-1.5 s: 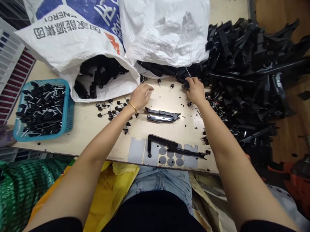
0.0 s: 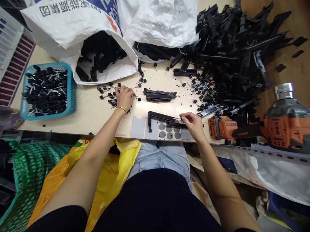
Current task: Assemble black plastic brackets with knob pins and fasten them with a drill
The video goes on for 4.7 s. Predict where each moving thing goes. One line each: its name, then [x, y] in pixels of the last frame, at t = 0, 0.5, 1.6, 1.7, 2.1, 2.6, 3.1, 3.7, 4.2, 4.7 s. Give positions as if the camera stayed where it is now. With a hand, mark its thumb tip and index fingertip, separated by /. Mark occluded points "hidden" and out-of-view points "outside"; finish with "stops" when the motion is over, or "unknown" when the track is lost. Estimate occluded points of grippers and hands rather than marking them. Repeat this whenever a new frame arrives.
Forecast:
black folding bracket: [170, 121] [167, 119] [168, 118] [168, 118] [170, 118] [173, 122] [169, 124] [168, 127] [165, 125] [172, 117]
left hand: [135, 96]/[135, 97] [146, 111]/[148, 111] [151, 117]/[154, 111] [152, 118]/[155, 109] [158, 122]/[155, 116] [162, 131]/[163, 127] [164, 135]/[164, 134] [163, 118]/[168, 135] [161, 117]/[167, 124] [167, 128]/[165, 111]
right hand: [182, 118]/[180, 117] [178, 117]/[175, 113] [175, 117]/[175, 117] [176, 119]/[176, 115] [175, 124]/[173, 113] [179, 110]/[175, 116] [167, 110]/[169, 118] [171, 111]/[168, 120] [168, 108]/[166, 120] [179, 102]/[174, 110]

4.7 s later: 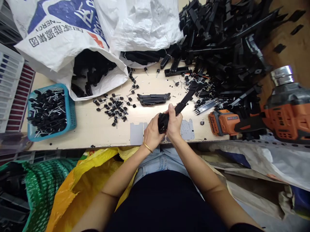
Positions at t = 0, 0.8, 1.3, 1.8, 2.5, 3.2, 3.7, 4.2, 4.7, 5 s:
black folding bracket: [167, 119] [144, 162] [169, 133] [157, 93] [160, 86] stops
black plastic channel piece: hidden hidden hidden hidden [187, 87] [165, 123] stops
short black plastic arm: hidden hidden hidden hidden hidden [134, 125] [156, 124] [159, 121] stops
left hand: [164, 130]/[159, 114] [142, 177]/[153, 157] [167, 138]/[165, 122] [168, 108]/[161, 91] [110, 70]/[98, 66] [138, 121]/[139, 115] [157, 123]/[158, 118] [158, 121]/[160, 116] [160, 121]/[162, 116] [161, 120]/[164, 115]
right hand: [170, 104]/[167, 112] [148, 174]/[161, 174] [167, 116]/[167, 111] [161, 91]/[157, 91] [197, 89]/[198, 87] [168, 123]/[171, 121] [165, 125]/[163, 119] stops

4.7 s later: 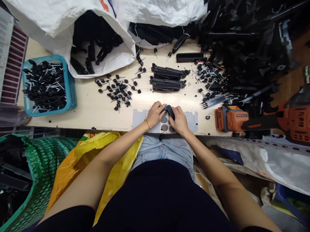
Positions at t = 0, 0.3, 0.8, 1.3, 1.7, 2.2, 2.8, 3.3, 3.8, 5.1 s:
black plastic channel piece: [171, 113] [170, 112] [171, 113] [166, 113] [166, 113] [162, 114] [161, 100] [169, 121] [170, 126] [172, 131]
short black plastic arm: [164, 110] [165, 110] [165, 112] hidden hidden hidden [160, 122] [171, 145] [172, 151] hidden
long black forked arm: hidden hidden hidden hidden [220, 73] [186, 112] [188, 104] [193, 107] [194, 104] [191, 110]
left hand: [165, 111]/[168, 106] [167, 111]/[170, 106] [166, 110]/[170, 105] [155, 109]/[155, 102] [155, 111]/[154, 99] [160, 115]/[159, 113] [165, 105]/[162, 102] [177, 127]/[174, 121] [174, 129]/[174, 122] [170, 136]/[172, 127]
right hand: [170, 116]/[167, 109] [170, 117]/[167, 109] [170, 117]/[168, 109] [241, 59]/[244, 54] [226, 81]/[226, 81] [201, 112]/[198, 109] [181, 100]/[180, 105] [184, 106]/[181, 115] [185, 105]/[174, 115] [181, 111]/[177, 123]

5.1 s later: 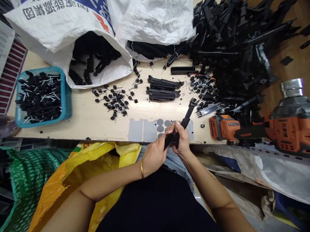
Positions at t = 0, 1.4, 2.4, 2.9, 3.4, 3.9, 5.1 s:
black plastic channel piece: [168, 140] [166, 123] [164, 121] stops
long black forked arm: [186, 120] [188, 127] [189, 128] [189, 128] [186, 128] [188, 129] [187, 131]
black knob pin: hidden hidden [131, 92] [147, 113] [150, 116] [152, 118] hidden
black knob pin: hidden hidden hidden [199, 96] [182, 120] [176, 122] hidden
left hand: [166, 145]/[168, 135] [173, 128]/[175, 119] [131, 96]/[134, 92] [149, 114]/[150, 112] [152, 118]/[153, 114] [150, 119]/[153, 115] [151, 125]/[148, 111]
right hand: [176, 121]/[173, 132] [195, 99]/[194, 97] [204, 98]/[202, 96] [199, 97]/[198, 95] [183, 120]/[181, 118] [175, 124]/[174, 122] [171, 132]/[171, 117]

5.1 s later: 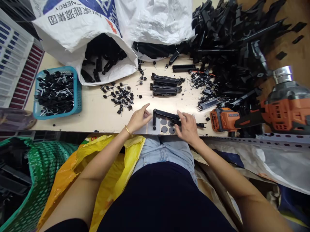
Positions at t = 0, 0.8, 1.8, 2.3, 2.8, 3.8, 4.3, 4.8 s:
black plastic channel piece: [166, 115] [161, 115] [164, 125] [163, 153] [167, 131] [166, 100] stops
long black forked arm: [189, 124] [189, 125] [174, 129] [172, 157] [171, 131] hidden hidden hidden
black plastic channel piece: [184, 68] [184, 68] [184, 68] [184, 68] [184, 68] [195, 70] [179, 125] [177, 116]
short black plastic arm: hidden hidden hidden hidden hidden hidden [123, 85] [160, 119]
left hand: [155, 118]/[153, 105] [155, 122]/[152, 110] [159, 126]/[170, 117] [162, 167]/[164, 150] [177, 133]/[173, 117] [131, 69]/[125, 59] [125, 86]/[124, 86] [163, 118]/[163, 114]
right hand: [174, 123]/[174, 109] [163, 116]/[154, 107] [175, 133]/[175, 129] [168, 173]/[179, 165] unknown

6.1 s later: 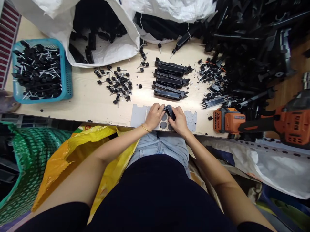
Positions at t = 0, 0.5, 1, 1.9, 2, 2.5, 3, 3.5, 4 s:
black plastic channel piece: [171, 112] [169, 113] [168, 111] [171, 107] [172, 107] [166, 108] stops
short black plastic arm: [164, 109] [164, 109] [163, 109] [164, 111] [165, 111] hidden hidden hidden [154, 124]
long black forked arm: hidden hidden hidden hidden hidden hidden [231, 35] [228, 47] [192, 114]
left hand: [164, 111]/[165, 105] [164, 110]/[165, 106] [164, 110]/[164, 106] [165, 110]/[168, 104] [166, 111]/[169, 105] [154, 114]/[162, 105] [163, 114]/[165, 107] [162, 112]/[162, 108] [164, 109]/[165, 109]
right hand: [169, 117]/[167, 108] [169, 117]/[166, 108] [169, 116]/[166, 106] [170, 117]/[168, 105] [170, 117]/[167, 105] [230, 61]/[239, 52] [249, 32]/[250, 30] [235, 48]/[231, 48] [194, 116]/[196, 119]

